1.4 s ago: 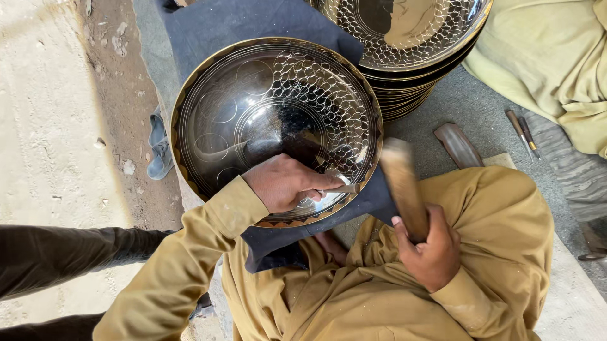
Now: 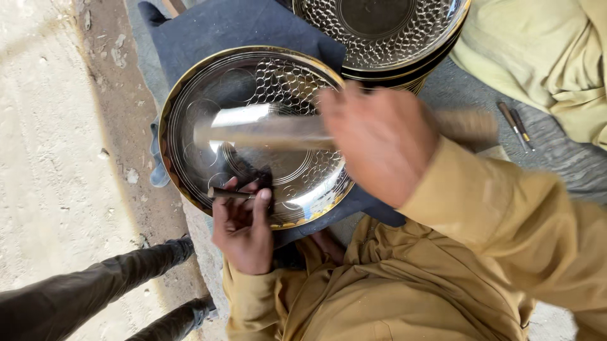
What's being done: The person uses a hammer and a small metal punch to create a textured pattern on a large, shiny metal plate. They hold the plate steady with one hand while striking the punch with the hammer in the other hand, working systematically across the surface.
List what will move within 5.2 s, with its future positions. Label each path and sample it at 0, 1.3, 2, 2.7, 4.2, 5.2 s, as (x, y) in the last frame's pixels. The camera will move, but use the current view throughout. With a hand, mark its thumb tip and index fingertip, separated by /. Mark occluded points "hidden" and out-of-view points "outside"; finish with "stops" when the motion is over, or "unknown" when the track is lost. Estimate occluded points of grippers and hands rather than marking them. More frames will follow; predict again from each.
wooden mallet stick: (341, 131) (424, 154) (346, 118) (417, 181) (357, 90) (374, 157)
small metal punch: (233, 194) (283, 165) (282, 178) (334, 177) (239, 198) (298, 175)
left hand: (266, 196)/(240, 180) (301, 180)/(285, 162) (304, 182)/(287, 177) (326, 192)/(337, 167) (260, 211)/(245, 186) (295, 184)/(306, 159)
right hand: (352, 126)/(344, 106) (413, 205)/(437, 174) (354, 111)/(335, 97) (435, 212)/(439, 188) (356, 148)/(366, 131) (398, 189)/(397, 154)

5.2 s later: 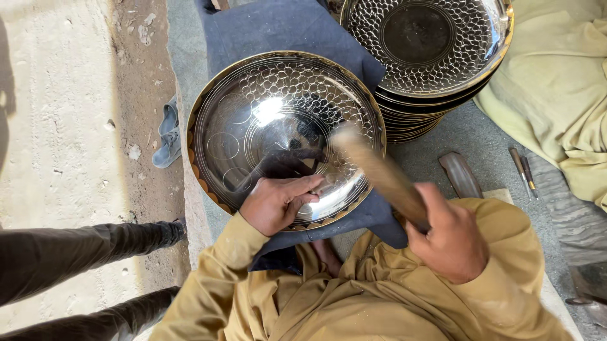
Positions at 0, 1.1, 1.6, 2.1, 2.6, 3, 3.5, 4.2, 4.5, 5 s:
wooden mallet stick: (389, 184) (397, 197) (402, 206) (397, 204) (376, 178) (379, 165) (353, 144) (398, 179) (393, 205) (386, 210)
small metal punch: (311, 188) hidden (344, 191) (340, 181) (311, 182) (290, 187) (264, 193) (300, 184) (318, 191) (332, 193)
left hand: (306, 195)/(323, 174) (313, 197)/(329, 177) (325, 200)/(356, 185) (318, 196)/(344, 179) (307, 191)/(309, 169) (295, 191)/(279, 186) (292, 192)/(273, 186) (308, 193)/(305, 179) (318, 201)/(322, 179) (320, 201)/(335, 182)
right hand: (407, 220)/(412, 186) (427, 231)/(425, 197) (408, 238)/(422, 217) (404, 234)/(417, 216) (412, 199)/(403, 165) (341, 167)/(337, 142) (341, 145)/(340, 121) (428, 200)/(417, 173) (425, 240)/(432, 206) (408, 236)/(421, 213)

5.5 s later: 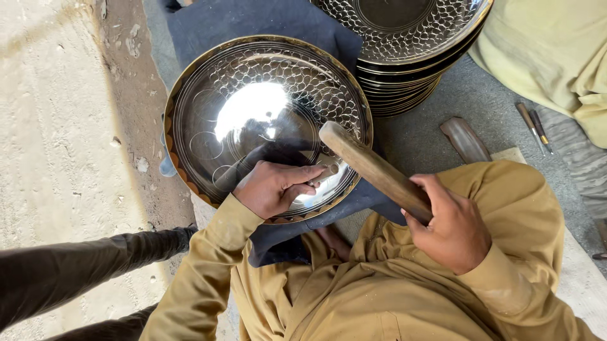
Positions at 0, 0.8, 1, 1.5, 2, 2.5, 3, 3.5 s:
wooden mallet stick: (384, 178) (346, 132) (317, 128) (305, 117) (377, 128) (378, 172) (389, 194) (404, 195)
small metal punch: (323, 175) (268, 188) (258, 189) (259, 187) (272, 187) (305, 173) (326, 186) (333, 188)
left hand: (310, 190)/(322, 167) (286, 187)/(273, 181) (283, 188)/(266, 184) (285, 186)/(265, 181) (293, 188)/(276, 181) (305, 189)/(306, 164) (311, 196)/(333, 183) (299, 191)/(339, 178)
right hand: (403, 210)/(413, 179) (338, 143)/(315, 125) (308, 149)/(304, 135) (303, 126)/(294, 104) (331, 134)/(322, 116) (420, 209)/(410, 168) (391, 229)/(405, 217) (399, 224)/(411, 206)

